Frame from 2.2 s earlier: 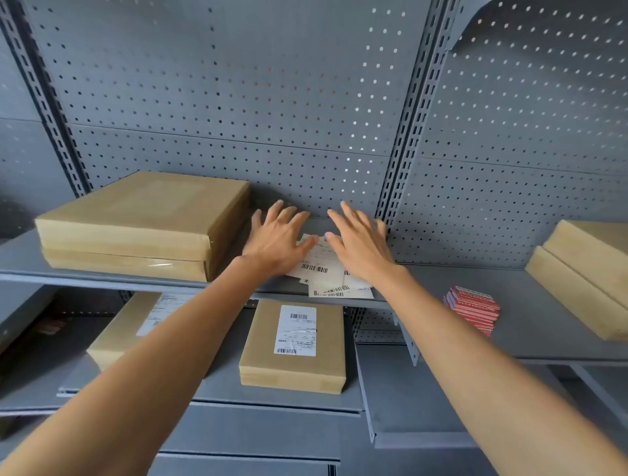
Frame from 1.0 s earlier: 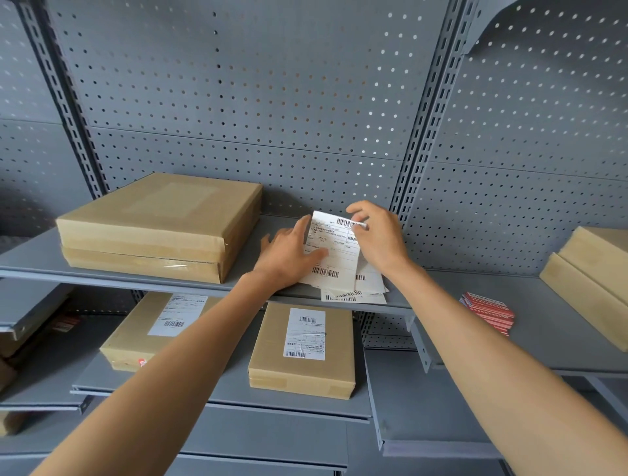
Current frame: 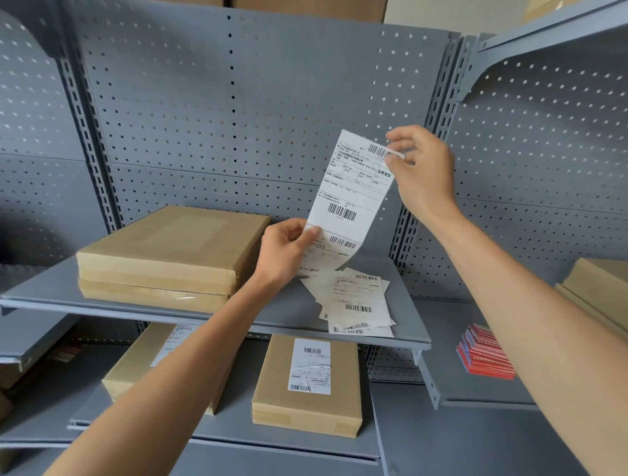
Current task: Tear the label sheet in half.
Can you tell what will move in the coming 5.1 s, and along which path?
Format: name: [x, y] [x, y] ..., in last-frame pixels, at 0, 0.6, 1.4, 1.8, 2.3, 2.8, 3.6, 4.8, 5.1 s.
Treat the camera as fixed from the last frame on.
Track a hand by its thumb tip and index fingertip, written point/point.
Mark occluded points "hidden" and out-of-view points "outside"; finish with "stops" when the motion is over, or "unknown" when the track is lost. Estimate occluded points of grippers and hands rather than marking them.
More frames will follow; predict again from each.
white shipping label: [352, 186] [358, 233] [368, 242] [370, 248] [392, 255] [397, 262] [392, 258] [373, 237] [377, 236]
white shipping label: [327, 253] [296, 256] [299, 248] [299, 250] [298, 252] [300, 258] [293, 252] [284, 235] [289, 233]
left hand: [315, 229]/[319, 236] [334, 224]/[330, 229] [340, 214]/[342, 220] [338, 214]/[339, 219] [346, 230]/[345, 216] [351, 239]/[344, 240] [346, 233]/[328, 234] [326, 226]/[316, 222] [334, 222]/[320, 219]
right hand: [392, 159]/[387, 137] [337, 219]/[325, 211] [357, 210]/[350, 214] [356, 213]/[349, 215] [348, 236]/[356, 232] [352, 230]/[356, 235] [344, 246]/[362, 236] [333, 223]/[341, 226] [337, 223]/[346, 219]

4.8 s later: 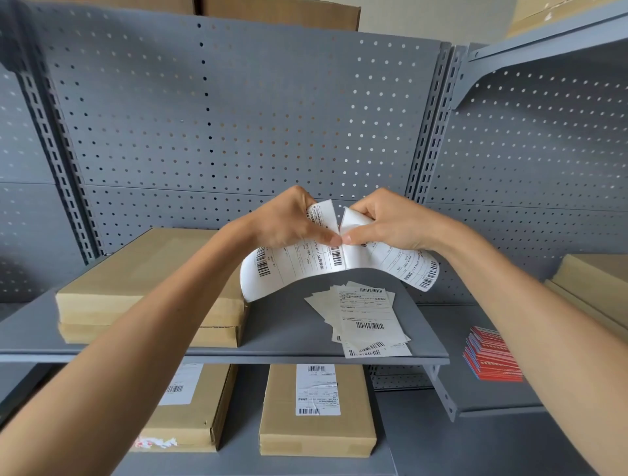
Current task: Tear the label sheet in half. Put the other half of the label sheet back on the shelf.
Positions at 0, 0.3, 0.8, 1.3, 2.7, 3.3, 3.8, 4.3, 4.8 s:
white shipping label: [391, 255] [394, 254] [399, 260] [399, 263] [407, 267] [423, 277] [410, 278] [354, 207] [312, 165]
white shipping label: [291, 257] [296, 254] [302, 263] [304, 259] [298, 258] [326, 288] [333, 312] stops
left hand: [337, 245]/[327, 242] [346, 241]/[330, 238] [351, 264]/[331, 251] [348, 254]/[322, 250] [339, 247]/[332, 244] [336, 265]/[316, 236] [376, 253]/[371, 255] [323, 212]/[316, 211] [281, 194]/[270, 196]
right hand: [343, 241]/[352, 244] [348, 241]/[357, 236] [357, 254]/[381, 247] [350, 253]/[371, 248] [364, 260]/[373, 256] [388, 264]/[392, 252] [366, 280]/[374, 261] [365, 216]/[373, 176] [326, 191]/[344, 173]

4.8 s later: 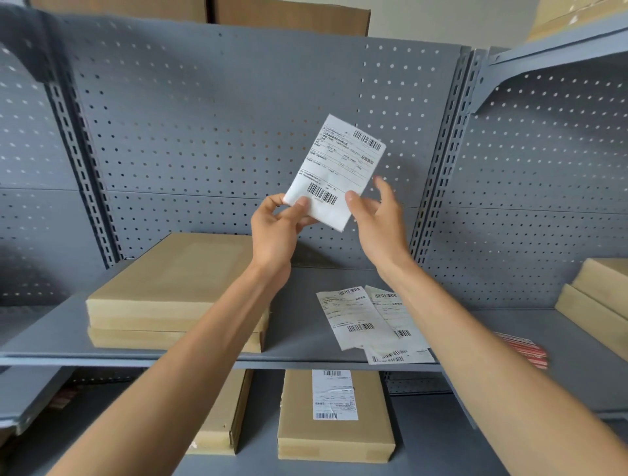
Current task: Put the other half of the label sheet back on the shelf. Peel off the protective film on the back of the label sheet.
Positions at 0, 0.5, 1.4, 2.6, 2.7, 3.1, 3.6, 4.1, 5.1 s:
white shipping label: [336, 172] [294, 171] [256, 165] [224, 167] [223, 175] [211, 205] [212, 230] [211, 230] [218, 189]
left hand: [305, 201]/[294, 203] [243, 208]/[250, 210] [220, 216]/[223, 220] [189, 207]/[195, 212] [188, 207]/[193, 212] [187, 213]/[194, 218] [191, 216]/[194, 219] [196, 215]/[201, 220] [179, 212]/[181, 220]
right hand: [350, 198]/[366, 179] [309, 200]/[311, 178] [276, 190]/[278, 168] [241, 190]/[251, 167] [237, 193]/[250, 171] [209, 203]/[210, 194] [199, 214]/[196, 216] [203, 209]/[197, 216] [248, 182]/[239, 186]

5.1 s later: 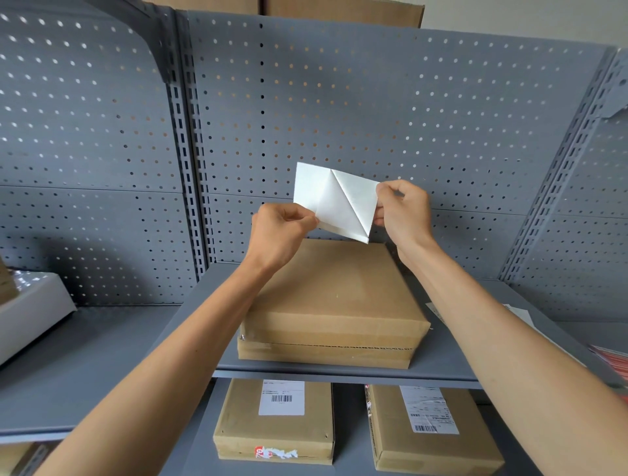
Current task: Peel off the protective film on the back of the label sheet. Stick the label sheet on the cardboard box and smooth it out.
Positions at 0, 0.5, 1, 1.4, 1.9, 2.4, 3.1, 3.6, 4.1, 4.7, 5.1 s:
white shipping label: [353, 196] [366, 198] [374, 203] [383, 200] [389, 203] [376, 214] [354, 223] [357, 223] [360, 209] [324, 191] [328, 189]
translucent backing film: [332, 211] [323, 210] [309, 211] [300, 209] [237, 206] [189, 233] [211, 285] [214, 292] stops
left hand: [312, 219]/[315, 228] [292, 217]/[296, 225] [266, 214]/[267, 223] [248, 210]/[249, 220] [210, 198]/[216, 199] [197, 215]/[207, 220] [230, 254]/[223, 271] [249, 234]/[256, 244] [302, 203]/[302, 220] [313, 185]/[314, 202] [303, 182]/[303, 203]
right hand: [383, 189]/[375, 194] [397, 189]/[388, 189] [410, 191]/[402, 191] [427, 191]/[419, 190] [434, 197]/[426, 195] [405, 198]/[398, 196] [393, 205]/[384, 204] [395, 202]/[386, 203] [399, 187]/[390, 190] [339, 217]/[337, 218] [349, 220]/[345, 206]

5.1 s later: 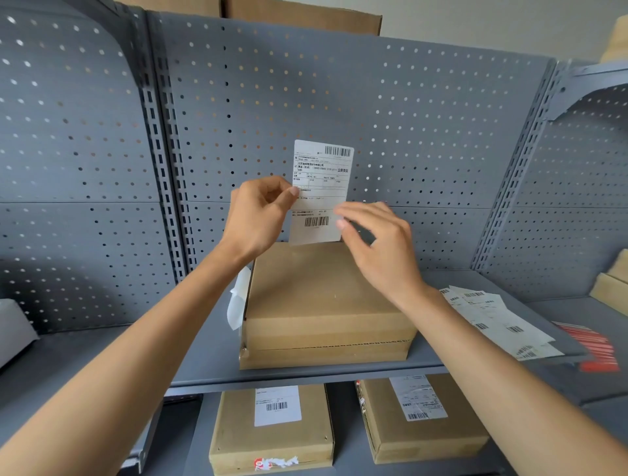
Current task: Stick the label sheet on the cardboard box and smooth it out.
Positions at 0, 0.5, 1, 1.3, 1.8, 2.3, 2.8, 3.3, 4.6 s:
white shipping label: [320, 191] [318, 206] [324, 212] [324, 218] [320, 244] [323, 263] [320, 270] [320, 273] [321, 275]
left hand: [295, 186]/[296, 207] [288, 196]/[289, 215] [290, 201]/[294, 221] [287, 206]/[286, 226] [286, 232]/[288, 248] [293, 249]/[290, 265] [290, 259]/[292, 273] [290, 262]/[274, 270] [301, 239]/[290, 248]
right hand: [343, 221]/[338, 208] [353, 204]/[347, 211] [354, 211]/[352, 215] [352, 214]/[352, 222] [344, 235]/[352, 247] [348, 255]/[353, 259] [345, 264]/[356, 265] [343, 266]/[351, 271] [321, 233]/[339, 248]

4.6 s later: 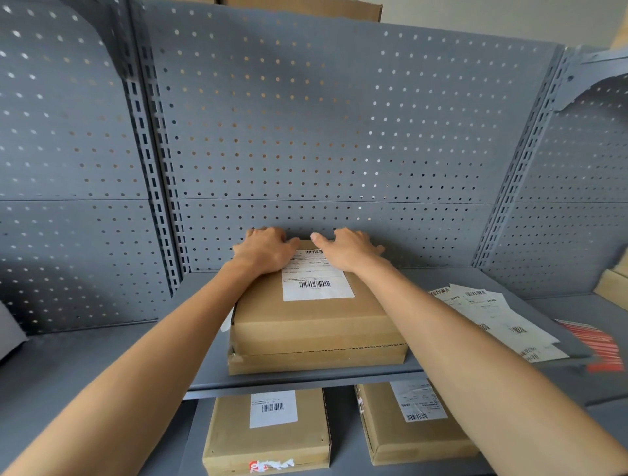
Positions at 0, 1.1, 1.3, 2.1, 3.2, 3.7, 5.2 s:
left hand: [296, 237]/[284, 246] [285, 245]/[280, 239] [280, 245]/[280, 240] [311, 244]/[284, 259] [290, 250]/[283, 237] [304, 248]/[282, 270] [312, 255]/[275, 284]
right hand: [316, 231]/[336, 246] [328, 241]/[333, 254] [330, 243]/[332, 255] [311, 243]/[330, 246] [334, 249]/[332, 239] [320, 248]/[351, 245] [320, 260]/[348, 267]

